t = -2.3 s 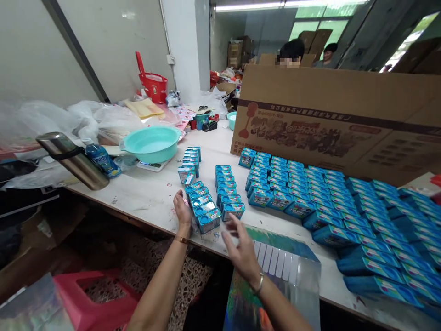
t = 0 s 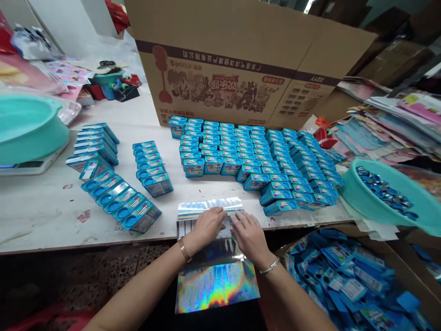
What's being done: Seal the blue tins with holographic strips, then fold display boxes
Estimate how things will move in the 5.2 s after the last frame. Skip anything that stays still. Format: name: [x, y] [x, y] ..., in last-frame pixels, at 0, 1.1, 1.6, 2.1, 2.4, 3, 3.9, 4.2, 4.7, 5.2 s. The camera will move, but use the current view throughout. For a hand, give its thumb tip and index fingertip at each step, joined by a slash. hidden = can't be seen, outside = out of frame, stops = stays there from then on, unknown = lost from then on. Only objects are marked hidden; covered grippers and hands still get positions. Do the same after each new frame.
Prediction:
left hand: [222, 225]/[227, 218] [226, 233]/[227, 219] [225, 235]/[226, 218] [225, 234]/[227, 218] stops
right hand: [234, 227]/[229, 217] [235, 231]/[232, 218] [240, 223]/[238, 212] [241, 223]/[237, 218] [242, 228]/[238, 221] [243, 229]/[239, 223] [248, 218]/[244, 217] [245, 216]/[242, 215] [248, 220]/[242, 219] [248, 220]/[244, 223]

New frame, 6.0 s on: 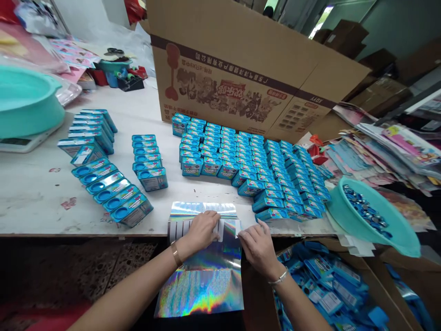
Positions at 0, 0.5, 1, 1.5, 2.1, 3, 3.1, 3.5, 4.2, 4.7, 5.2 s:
holographic strip: hidden hidden [229, 228] [246, 254] [160, 239] [122, 213] [124, 213] [130, 207] stops
holographic strip: hidden hidden hidden hidden [193, 258] [155, 234] [152, 232] [140, 225] [107, 212] [114, 205] [121, 199]
left hand: [217, 235]/[219, 224] [217, 235]/[218, 225] [216, 233]/[218, 225] [218, 236]/[223, 219] [153, 245]/[161, 244] [109, 221]/[115, 231] [113, 219]/[120, 229] [92, 237]/[115, 230] [95, 220]/[104, 234] [101, 210]/[106, 224] [100, 222]/[107, 229]
right hand: [241, 234]/[238, 237] [232, 224]/[231, 217] [233, 223]/[231, 225] [254, 256]/[252, 261] [154, 233]/[178, 232] [131, 204]/[138, 203] [132, 204]/[137, 197] [114, 197]/[135, 198] [108, 198]/[115, 190] [122, 193]/[118, 190] [143, 190]/[132, 181]

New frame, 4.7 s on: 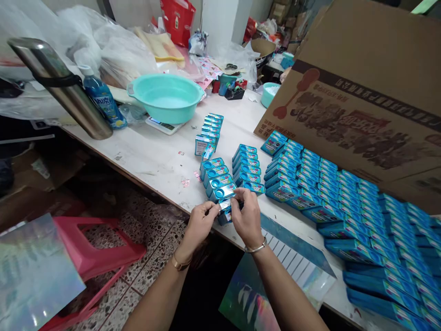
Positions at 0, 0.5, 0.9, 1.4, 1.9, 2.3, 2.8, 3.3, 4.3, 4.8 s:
holographic sticker sheet: [276, 280] [276, 280] [273, 286] [272, 292] [279, 295] [275, 285] [275, 285] [275, 285] [277, 289] [281, 285]
holographic strip: hidden hidden hidden hidden [337, 293] [322, 293] [232, 216] [219, 193] [226, 191] [226, 191]
left hand: [219, 205]/[216, 218] [213, 214]/[212, 220] [277, 266]/[289, 241] [276, 262]/[283, 245] [278, 266]/[283, 247] [283, 245]/[291, 250] [224, 218]/[222, 233] [211, 195]/[210, 207] [249, 262]/[248, 242] [268, 289]/[263, 248]
right hand: [235, 198]/[232, 193] [253, 203]/[248, 191] [308, 264]/[306, 253] [319, 272]/[311, 267] [343, 306]/[331, 303] [336, 284]/[333, 292] [245, 207]/[246, 214] [230, 185]/[229, 190] [331, 276]/[332, 267] outside/[348, 325]

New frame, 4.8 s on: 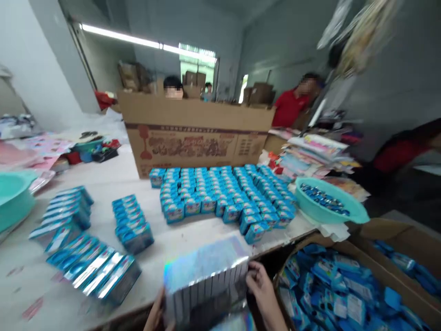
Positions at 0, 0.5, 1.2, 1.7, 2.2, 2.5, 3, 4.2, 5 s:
holographic sticker sheet: [208, 285] [216, 309] [213, 310] [212, 304] [219, 309] [213, 315] [213, 325] [212, 329] [209, 330]
right hand: [246, 270]/[247, 262] [259, 257]/[257, 253] [254, 295]/[251, 297] [205, 274]/[203, 251] [194, 277]/[184, 267] [184, 276]/[178, 275] [184, 293]/[182, 289] [192, 288]/[183, 290] [194, 293]/[188, 290]

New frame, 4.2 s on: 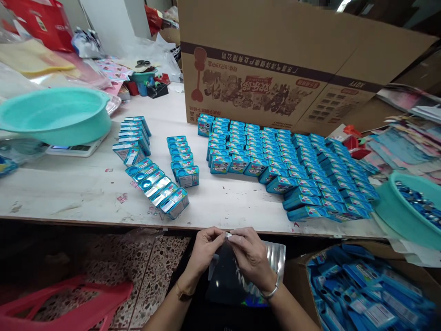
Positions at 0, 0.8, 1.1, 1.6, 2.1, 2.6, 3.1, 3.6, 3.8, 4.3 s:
holographic sticker sheet: [243, 274] [239, 272] [242, 270] [242, 271] [241, 273] [242, 276] [243, 281] [244, 281] [244, 281] [254, 281]
left hand: [230, 234]/[228, 241] [225, 239]/[224, 238] [225, 239]/[224, 237] [224, 242]/[225, 241] [225, 241]/[224, 238] [231, 242]/[228, 240] [234, 241]/[230, 245] [233, 241]/[229, 244] [233, 242]/[230, 245] [223, 236]/[225, 230]
right hand: [233, 241]/[226, 239] [234, 244]/[229, 240] [235, 242]/[231, 233] [236, 240]/[231, 238] [236, 241]/[230, 233] [234, 243]/[230, 240] [236, 242]/[237, 247] [239, 245]/[233, 242] [240, 245]/[233, 245] unknown

